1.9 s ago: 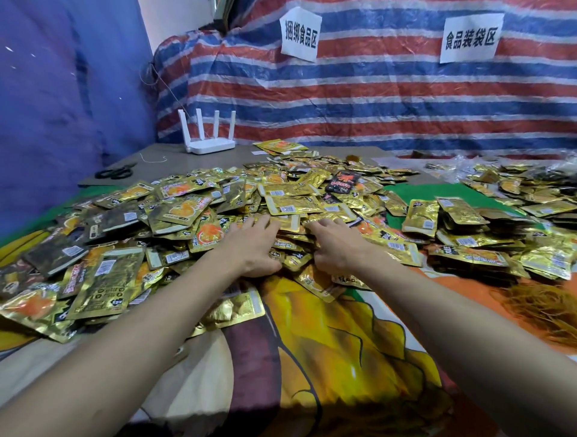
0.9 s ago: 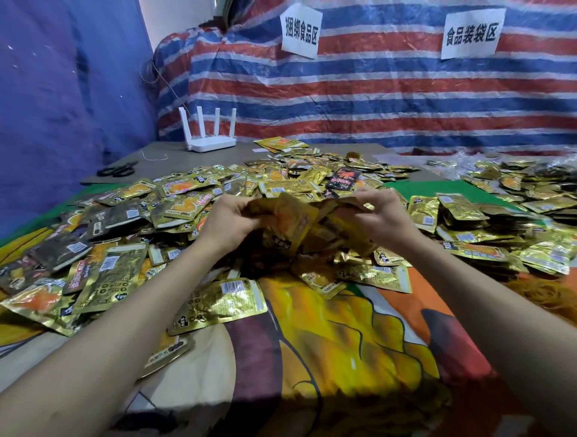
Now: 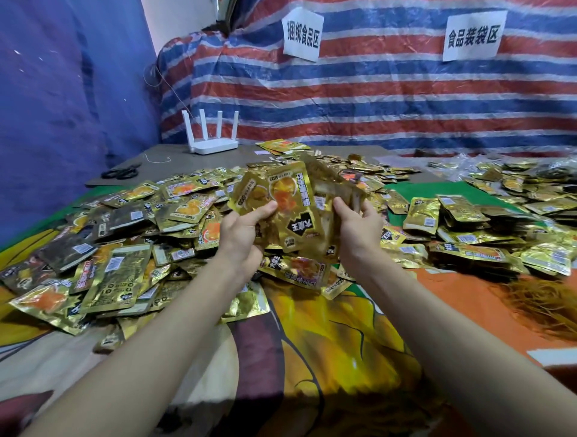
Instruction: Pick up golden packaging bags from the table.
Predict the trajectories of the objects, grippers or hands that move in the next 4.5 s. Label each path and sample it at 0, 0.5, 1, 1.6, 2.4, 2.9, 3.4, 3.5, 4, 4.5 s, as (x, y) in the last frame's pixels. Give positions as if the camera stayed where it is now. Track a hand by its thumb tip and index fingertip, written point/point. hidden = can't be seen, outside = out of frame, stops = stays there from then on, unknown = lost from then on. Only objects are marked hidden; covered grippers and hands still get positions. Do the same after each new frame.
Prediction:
stack of golden snack packets: (298, 207) (296, 232) (306, 244) (313, 235) (301, 224) (318, 257) (304, 230) (310, 229) (321, 232) (323, 243)
left hand: (279, 208)/(264, 206) (290, 229)/(265, 230) (312, 234)/(275, 203) (324, 238)/(293, 233) (288, 207)/(259, 220) (320, 280)/(312, 243) (308, 243)/(302, 239) (316, 250)/(307, 249) (315, 259)/(286, 206) (327, 271)/(296, 217)
right hand: (332, 200)/(340, 198) (323, 226)/(306, 221) (307, 244)/(312, 232) (318, 231)/(324, 224) (307, 235)/(301, 237) (326, 217)/(325, 224) (309, 217)/(305, 222) (306, 224)/(308, 222) (314, 239)/(321, 218) (347, 222)/(321, 227)

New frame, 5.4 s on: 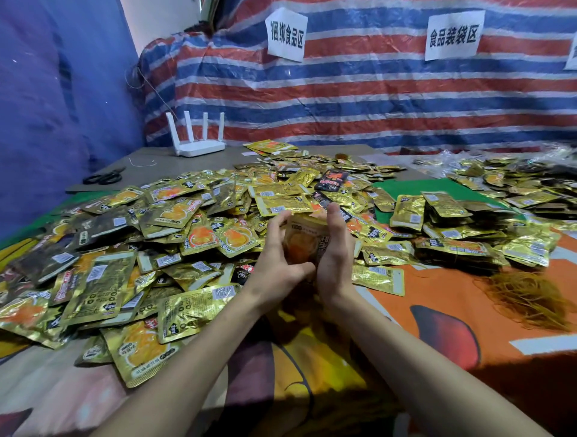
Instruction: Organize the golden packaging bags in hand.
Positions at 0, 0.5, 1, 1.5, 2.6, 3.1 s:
stack of golden snack packets: (305, 248) (300, 262) (301, 264) (284, 256) (262, 263) (256, 258)
thin yellow rubber band: hidden hidden hidden (397, 263) (308, 242) (301, 231)
left hand: (311, 267)/(298, 224) (314, 277)/(310, 244) (316, 272)/(317, 249) (300, 259)/(315, 240) (273, 269)/(297, 260) (269, 263)/(283, 260)
right hand: (325, 203)/(304, 222) (316, 209)/(286, 230) (430, 272)/(425, 271) (397, 262)/(396, 270) (331, 231)/(335, 233) (299, 218)/(293, 193)

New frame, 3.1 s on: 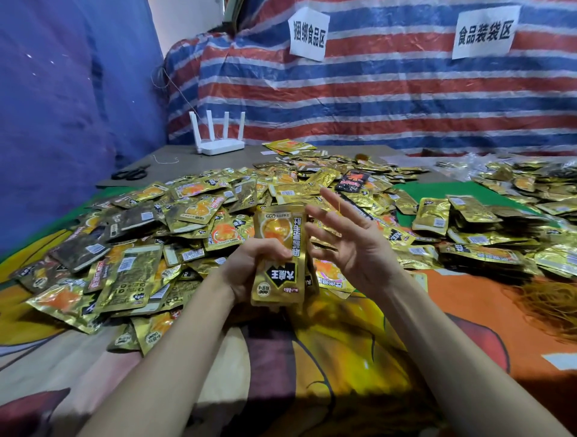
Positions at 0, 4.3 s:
stack of golden snack packets: (279, 256) (325, 241)
thin yellow rubber band: (325, 231) (324, 253)
left hand: (292, 262)/(306, 259) (327, 266)/(330, 243)
right hand: (324, 218)/(318, 193) (320, 262)/(318, 258)

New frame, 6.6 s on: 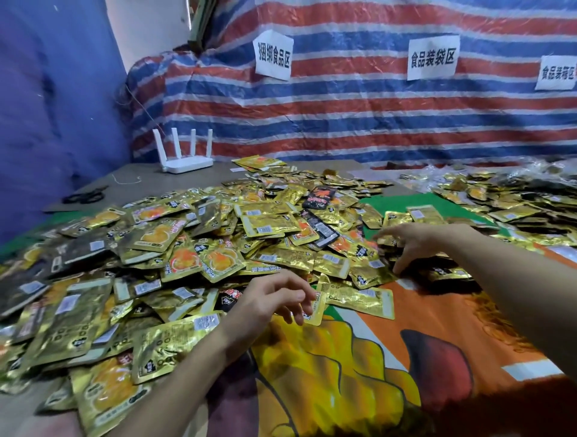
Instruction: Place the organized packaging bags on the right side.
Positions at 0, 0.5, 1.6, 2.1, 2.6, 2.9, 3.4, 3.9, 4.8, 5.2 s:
stack of golden snack packets with one black packet: hidden hidden (249, 239) (234, 237) (230, 235) (245, 243) (251, 223) (257, 227) (272, 222) (272, 235)
left hand: (301, 292)/(316, 297) (287, 282)/(291, 277) (215, 245)/(223, 241) (213, 217)/(209, 220) (215, 214)/(214, 203) (212, 225)/(210, 223) (186, 220)/(188, 212) (240, 240)/(230, 248) (262, 238)/(245, 214) (262, 249)/(253, 223)
right hand: (394, 273)/(372, 242) (344, 251)/(344, 216) (265, 246)/(268, 248) (263, 229)/(257, 231) (253, 237)/(252, 236) (273, 242)/(269, 233) (315, 228)/(326, 227) (266, 247)/(290, 234) (260, 224)/(270, 236) (261, 250)/(263, 227)

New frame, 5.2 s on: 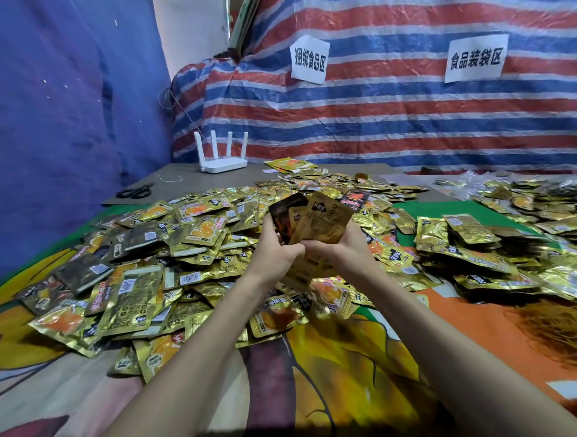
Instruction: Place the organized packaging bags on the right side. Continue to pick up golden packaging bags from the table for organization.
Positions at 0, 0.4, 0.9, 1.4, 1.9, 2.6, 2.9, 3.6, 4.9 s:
stack of golden snack packets with one black packet: (311, 234) (328, 255) (330, 270) (325, 280) (304, 277) (291, 268) (293, 269) (304, 279) (306, 285)
thin yellow rubber band: hidden hidden hidden hidden hidden hidden (503, 287) (326, 258) (341, 250)
left hand: (301, 247)/(293, 222) (321, 271)/(313, 232) (344, 291)/(328, 255) (340, 301)/(335, 265) (331, 277)/(321, 264) (310, 261)/(310, 255) (314, 261)/(316, 255) (328, 279)/(329, 267) (322, 274)/(321, 271)
right hand: (301, 248)/(303, 226) (326, 269)/(323, 243) (348, 234)/(327, 243) (337, 240)/(321, 254) (443, 288)/(435, 284) (522, 311)/(525, 313) (512, 281)/(506, 286) (323, 256)/(334, 257) (350, 242)/(338, 220)

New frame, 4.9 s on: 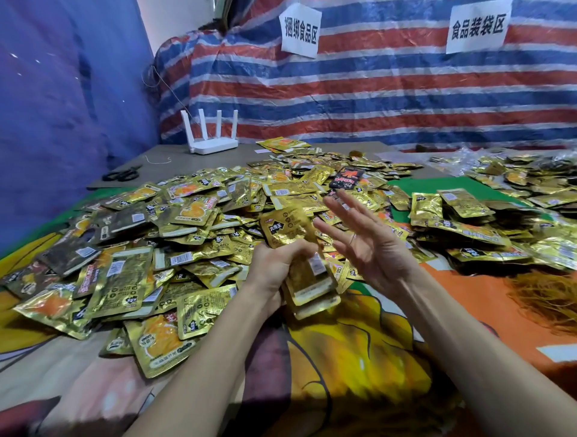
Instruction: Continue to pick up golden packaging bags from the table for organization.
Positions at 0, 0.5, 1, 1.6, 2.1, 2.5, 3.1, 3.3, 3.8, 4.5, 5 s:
stack of golden snack packets with one black packet: (299, 261) (261, 234) (271, 232) (264, 227) (256, 229) (275, 224) (290, 234) (299, 235) (298, 243) (302, 254) (358, 233)
thin yellow rubber band: (335, 225) (302, 247) (289, 240) (276, 234) (270, 233) hidden hidden hidden hidden hidden hidden
left hand: (316, 250)/(315, 247) (269, 216)/(274, 214) (287, 221)/(285, 208) (274, 215)/(278, 207) (253, 207)/(264, 204) (273, 207)/(297, 215) (315, 240)/(313, 245) (270, 205)/(289, 211) (250, 206)/(273, 211) (267, 207)/(273, 223) (276, 213)/(286, 226)
right hand: (344, 217)/(332, 195) (290, 266)/(299, 224) (282, 255)/(290, 214) (272, 260)/(285, 222) (260, 254)/(269, 230) (282, 240)/(290, 226) (312, 236)/(305, 235) (312, 245)/(314, 222) (306, 246)/(308, 229) (304, 253)/(304, 247) (368, 232)/(367, 235)

